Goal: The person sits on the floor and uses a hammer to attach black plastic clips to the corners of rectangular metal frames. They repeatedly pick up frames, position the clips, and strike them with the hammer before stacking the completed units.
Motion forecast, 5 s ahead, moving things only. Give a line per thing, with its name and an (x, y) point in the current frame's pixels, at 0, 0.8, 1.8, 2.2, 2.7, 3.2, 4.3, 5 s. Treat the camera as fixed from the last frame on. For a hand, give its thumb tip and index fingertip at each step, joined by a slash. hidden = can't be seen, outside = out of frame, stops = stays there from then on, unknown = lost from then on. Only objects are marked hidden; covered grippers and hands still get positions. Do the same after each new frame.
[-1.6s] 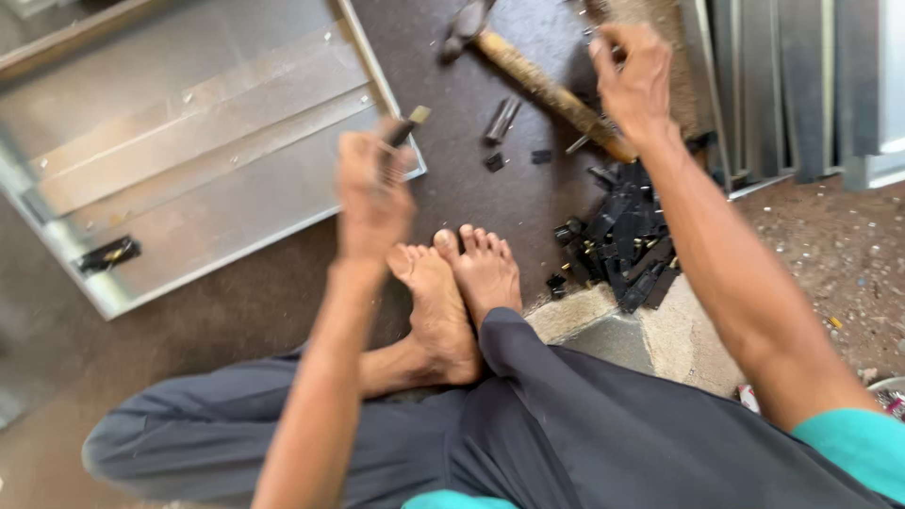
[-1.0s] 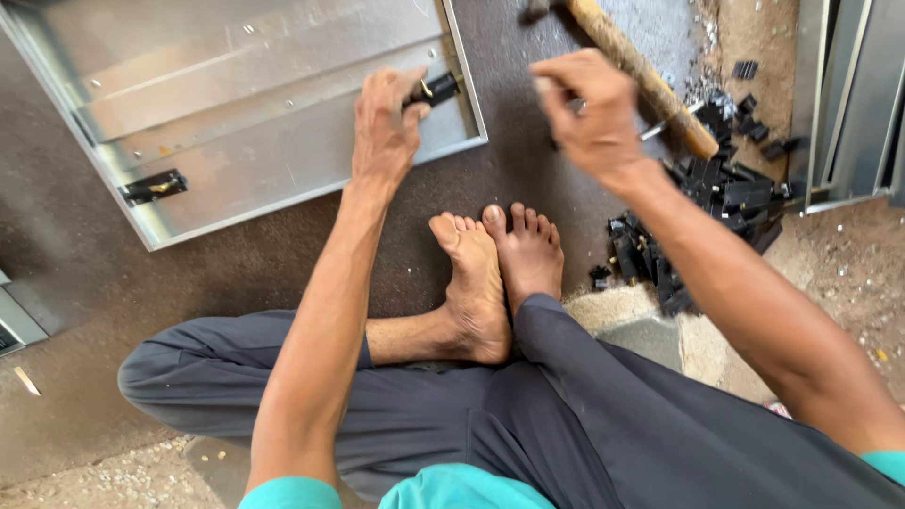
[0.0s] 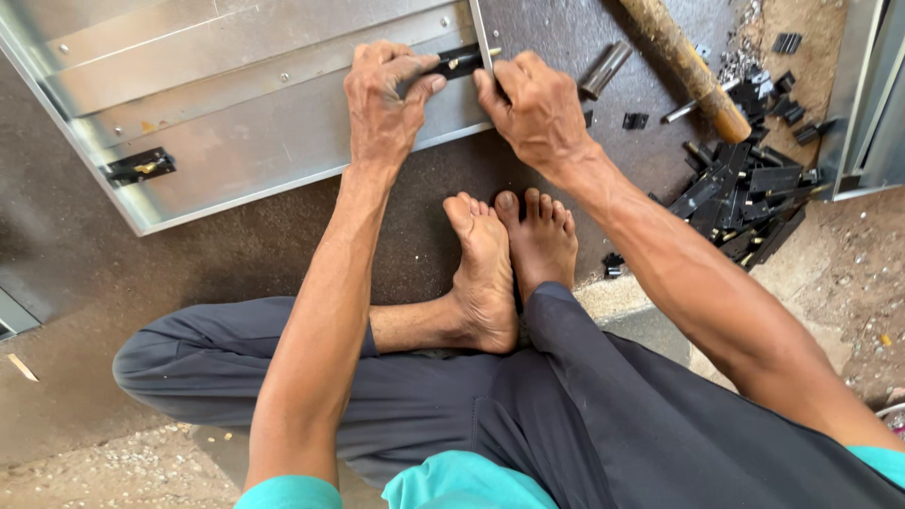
wooden-handled hammer: (672, 51) (675, 24) (562, 76) (625, 255) (627, 238) outside (640, 194) (879, 156)
black latch with brass bolt: (455, 62) (483, 37) (478, 38) (489, 57) stops
thin steel punch: (690, 106) (690, 106) (690, 106) (668, 93) (478, 0) (496, 12) hidden hidden
thick steel cylinder punch: (605, 68) (605, 68) (605, 68) (605, 68) (605, 68) (605, 68) outside (502, 24)
left hand: (442, 80)/(436, 56) (468, 61)/(456, 41) (463, 50)/(452, 44) (649, 119)/(644, 102) (492, 13)/outside (485, 26)/outside (503, 28)/outside (488, 42)/(500, 11)
right hand: (480, 80)/(500, 82) (681, 68)/(713, 54) (586, 159)/(593, 165) (636, 300)/(650, 317) (650, 294)/(658, 299) (710, 206)/(688, 202) (658, 254)/(653, 291) (655, 185)/(629, 191)

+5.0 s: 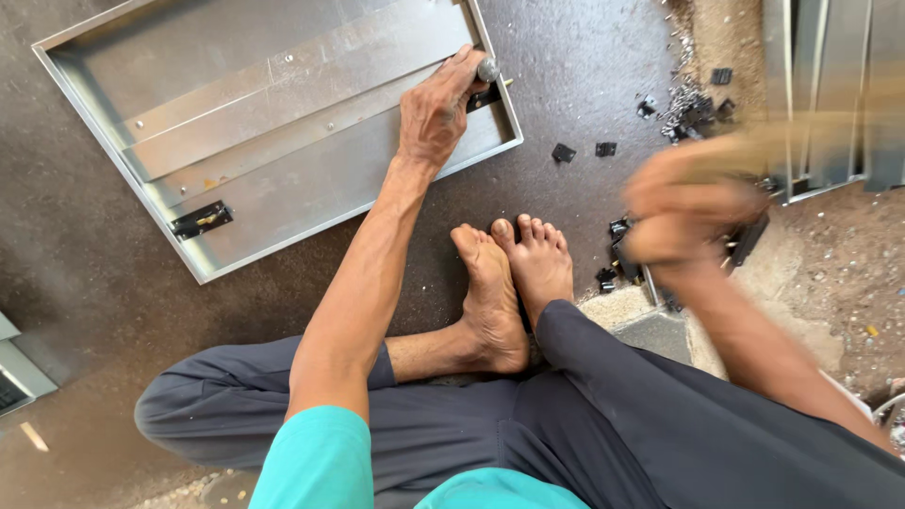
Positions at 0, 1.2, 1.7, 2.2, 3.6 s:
wooden-handled hammer: (806, 146) (640, 213) (640, 213) (640, 213) (561, 112)
black latch with brass bolt: (484, 96) (484, 96) (478, 104) hidden (464, 44)
thick steel cylinder punch: (485, 72) (610, 262) stops
left hand: (474, 87)/(483, 61) (503, 169)/(464, 106) (460, 189)/(432, 168) unknown
right hand: (629, 187)/(608, 197) (678, 104)/(688, 89) (679, 104)/(682, 107) (479, 108)/(497, 61) (574, 179)/(585, 207)

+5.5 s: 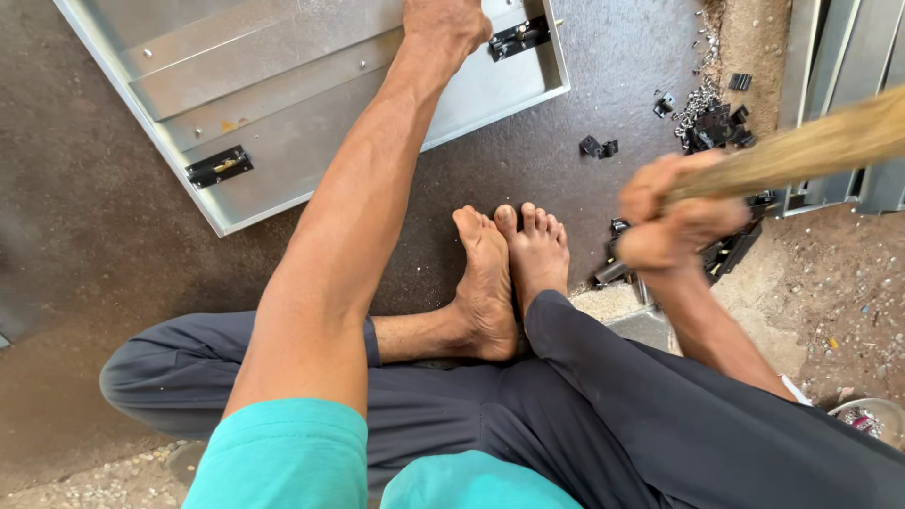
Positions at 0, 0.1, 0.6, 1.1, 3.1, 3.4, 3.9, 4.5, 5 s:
wooden-handled hammer: (806, 148) (583, 131) (548, 160) (626, 150) (633, 193) stops
rectangular metal frame: (311, 57) (311, 57) (311, 57) (285, 22) outside stops
rectangular metal frame: hidden hidden hidden hidden hidden outside (314, 87) stops
left hand: (474, 48)/(474, 10) (476, 48)/(475, 7) (463, 30)/(463, 12) (501, 28)/(470, 7) outside (407, 199)/(403, 189) (458, 196)/(427, 192) (439, 202)/(410, 197) (432, 203)/(410, 192)
right hand: (683, 200)/(663, 195) (585, 190)/(582, 218) (569, 215)/(566, 220) (629, 195)/(659, 162) outside (380, 64)/(324, 33) (681, 168)/(699, 145) (627, 295)/(698, 268) (650, 259)/(692, 238)

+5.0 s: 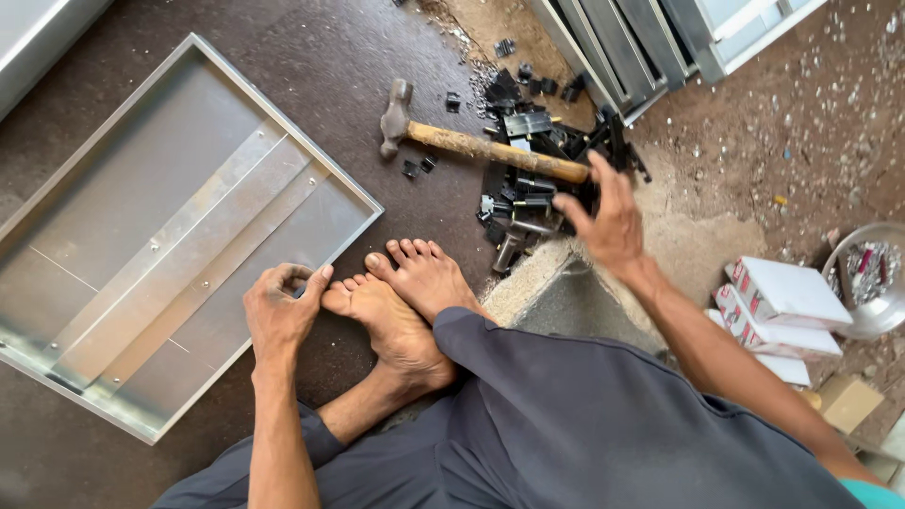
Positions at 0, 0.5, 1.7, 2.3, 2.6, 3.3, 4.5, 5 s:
wooden-handled hammer: (484, 148) (484, 148) (484, 148) (484, 148) (484, 148) (484, 148) (484, 148) (435, 122)
rectangular metal frame: (172, 243) (172, 243) (172, 243) (172, 243) (172, 243) (172, 243) (131, 231) (135, 246)
black latch with brass bolt: hidden (482, 221) (256, 242) (252, 256) (250, 247) (132, 94) (101, 73) (122, 92)
left hand: (325, 266)/(304, 267) (474, 191)/(470, 179) (305, 248)/(289, 233) (298, 263)/(285, 256) (294, 265)/(282, 259) (235, 129)/(226, 124) (247, 119)/(227, 112) (251, 118)/(224, 108)
right hand: (560, 200)/(588, 159) (510, 207)/(517, 208) (447, 210)/(416, 192) (443, 198)/(442, 197) (478, 29)/(479, 24) (439, 17)/(446, 20) (301, 120)/(310, 104) (472, 158)/(488, 143)

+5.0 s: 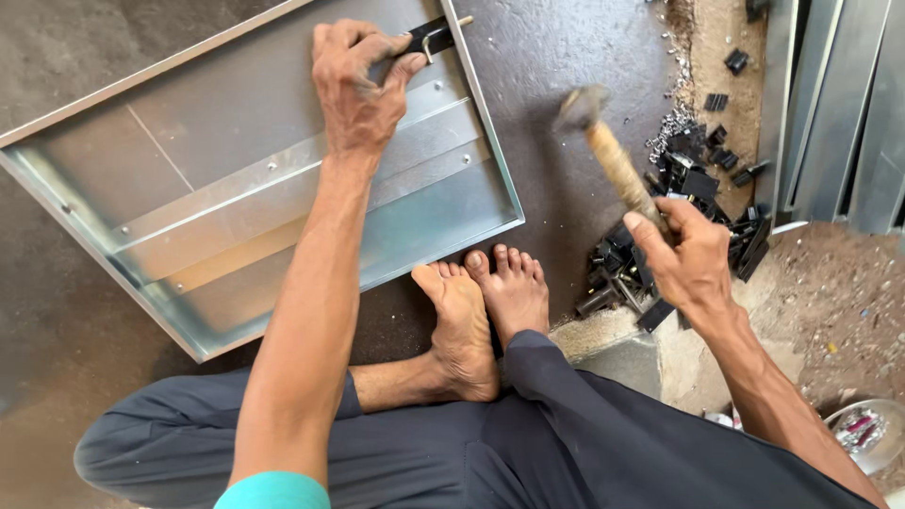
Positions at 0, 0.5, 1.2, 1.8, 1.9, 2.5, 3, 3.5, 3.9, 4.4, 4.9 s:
wooden-handled hammer: (618, 167) (516, 88) (704, 94) (703, 104) (684, 106) (581, 137) (541, 79) (647, 82) (665, 128) (595, 176) (741, 49)
black latch with brass bolt: (431, 38) (415, 44) (424, 58) stops
thin steel punch: (629, 297) (629, 297) (629, 297) (574, 198) (558, 170) (400, 12) outside outside (559, 171) stops
thick steel cylinder punch: (595, 301) (595, 301) (595, 301) (595, 301) (595, 301) (595, 301) hidden hidden hidden (423, 1) (436, 0)
left hand: (425, 60)/(404, 36) (425, 53)/(408, 48) (504, 130)/(504, 120) (620, 262)/(632, 260) (556, 188)/(560, 180) outside (433, 7)/outside outside (584, 292)/(569, 279) (441, 42)/(439, 22) (429, 14)/outside
right hand: (630, 218)/(646, 206) (541, 149)/(557, 174) (701, 135)/(680, 176) (703, 171)/(684, 204) (689, 174)/(674, 207) (607, 199)/(606, 226) (587, 152)/(604, 185) (647, 165)/(641, 205) (672, 199)/(660, 235) (618, 232)/(626, 266) (710, 171)/(682, 196)

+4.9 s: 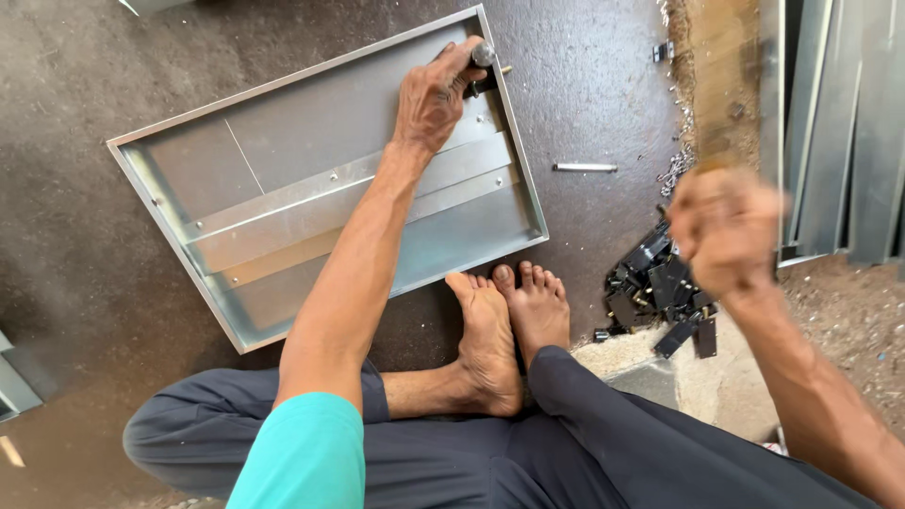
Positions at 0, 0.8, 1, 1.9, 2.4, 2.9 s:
wooden-handled hammer: (724, 85) (566, 109) (638, 115) (630, 169) stops
thick steel cylinder punch: (482, 57) (470, 44) (526, 108) (634, 214) stops
left hand: (474, 67)/(481, 35) (473, 57)/(477, 30) (498, 107)/(491, 67) (436, 272)/(421, 269) (417, 250)/(396, 258) (385, 192)/(358, 219)
right hand: (709, 188)/(687, 212) (586, 178)/(598, 202) (638, 177)/(656, 176) (685, 157)/(690, 162) (666, 132)/(665, 130) (506, 135)/(493, 134)

